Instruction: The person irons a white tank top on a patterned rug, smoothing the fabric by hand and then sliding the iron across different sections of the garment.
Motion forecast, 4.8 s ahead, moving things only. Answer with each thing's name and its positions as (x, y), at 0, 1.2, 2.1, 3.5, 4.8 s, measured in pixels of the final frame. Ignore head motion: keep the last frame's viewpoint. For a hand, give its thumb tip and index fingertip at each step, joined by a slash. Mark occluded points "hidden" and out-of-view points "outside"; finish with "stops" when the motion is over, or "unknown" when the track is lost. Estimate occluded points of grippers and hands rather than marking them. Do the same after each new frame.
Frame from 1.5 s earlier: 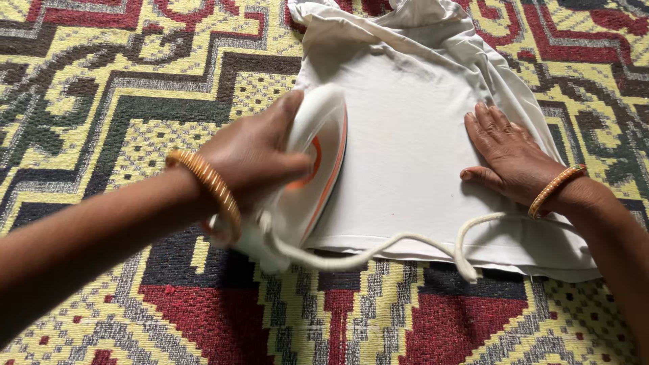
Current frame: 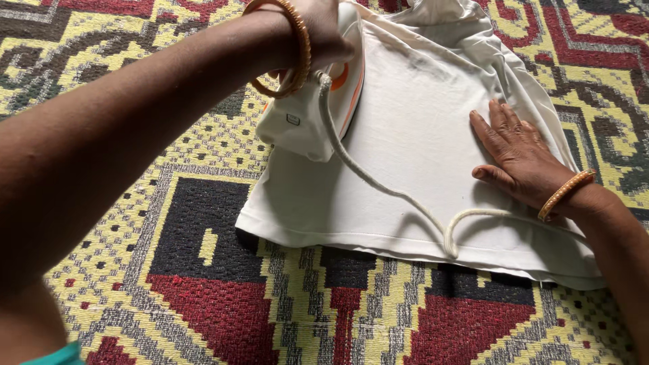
white and orange clothes iron: (316, 86) (314, 90) (302, 118) (306, 88) (329, 90)
left hand: (336, 53)/(317, 39) (328, 65)/(305, 42) (319, 94)/(294, 63) (323, 56)/(298, 38) (341, 77)/(331, 34)

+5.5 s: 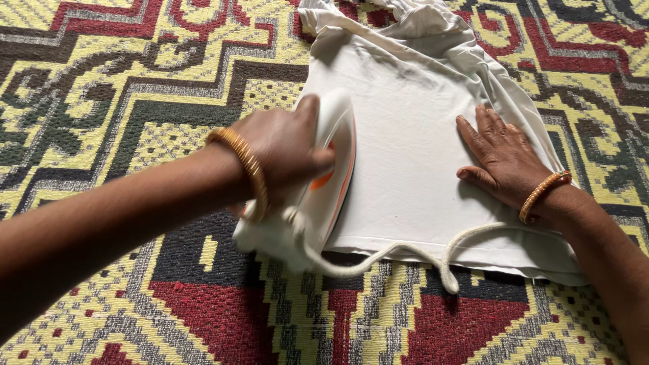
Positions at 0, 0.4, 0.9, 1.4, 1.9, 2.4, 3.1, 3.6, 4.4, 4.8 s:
white and orange clothes iron: (307, 182) (333, 105) (305, 195) (325, 164) (354, 113) (313, 211) (367, 119) (358, 179) (367, 162) (343, 75)
left hand: (319, 158)/(303, 131) (348, 86)/(330, 63) (320, 170)/(304, 142) (348, 141)/(329, 116) (339, 107)/(354, 77) (324, 190)/(314, 156) (394, 97)/(369, 74) (384, 156)/(358, 122) (388, 153)/(383, 113) (329, 63)/(348, 31)
right hand: (462, 174)/(460, 122) (461, 174)/(460, 122) (461, 174)/(460, 122) (460, 173)/(460, 121) (459, 173)/(460, 121) (458, 171)/(460, 121) (457, 170)/(464, 119) (457, 171)/(463, 120) (479, 163)/(492, 114) (484, 161)/(498, 112)

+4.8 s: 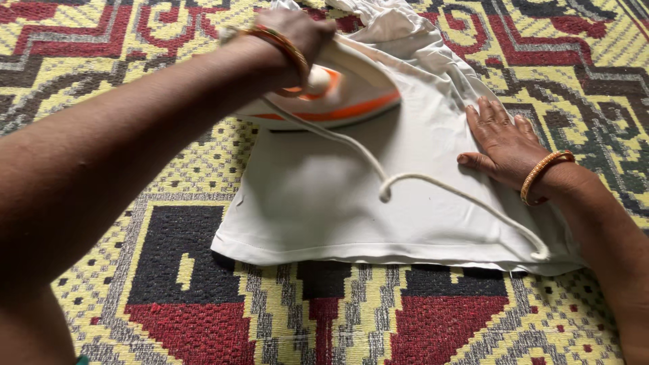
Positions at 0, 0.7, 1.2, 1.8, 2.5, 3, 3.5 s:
white and orange clothes iron: (316, 83) (384, 74) (328, 83) (376, 79) (339, 226) (411, 227) (342, 238)
left hand: (302, 72)/(318, 40) (390, 32)/(399, 27) (320, 52)/(336, 40) (371, 51)/(383, 37) (357, 211)/(348, 190) (442, 204)/(429, 197) (364, 224)/(351, 209)
right hand: (460, 158)/(471, 109) (481, 122)/(497, 83) (477, 119)/(498, 80) (478, 120)/(503, 74) (474, 125)/(502, 76) (488, 116)/(505, 74) (479, 125)/(499, 76)

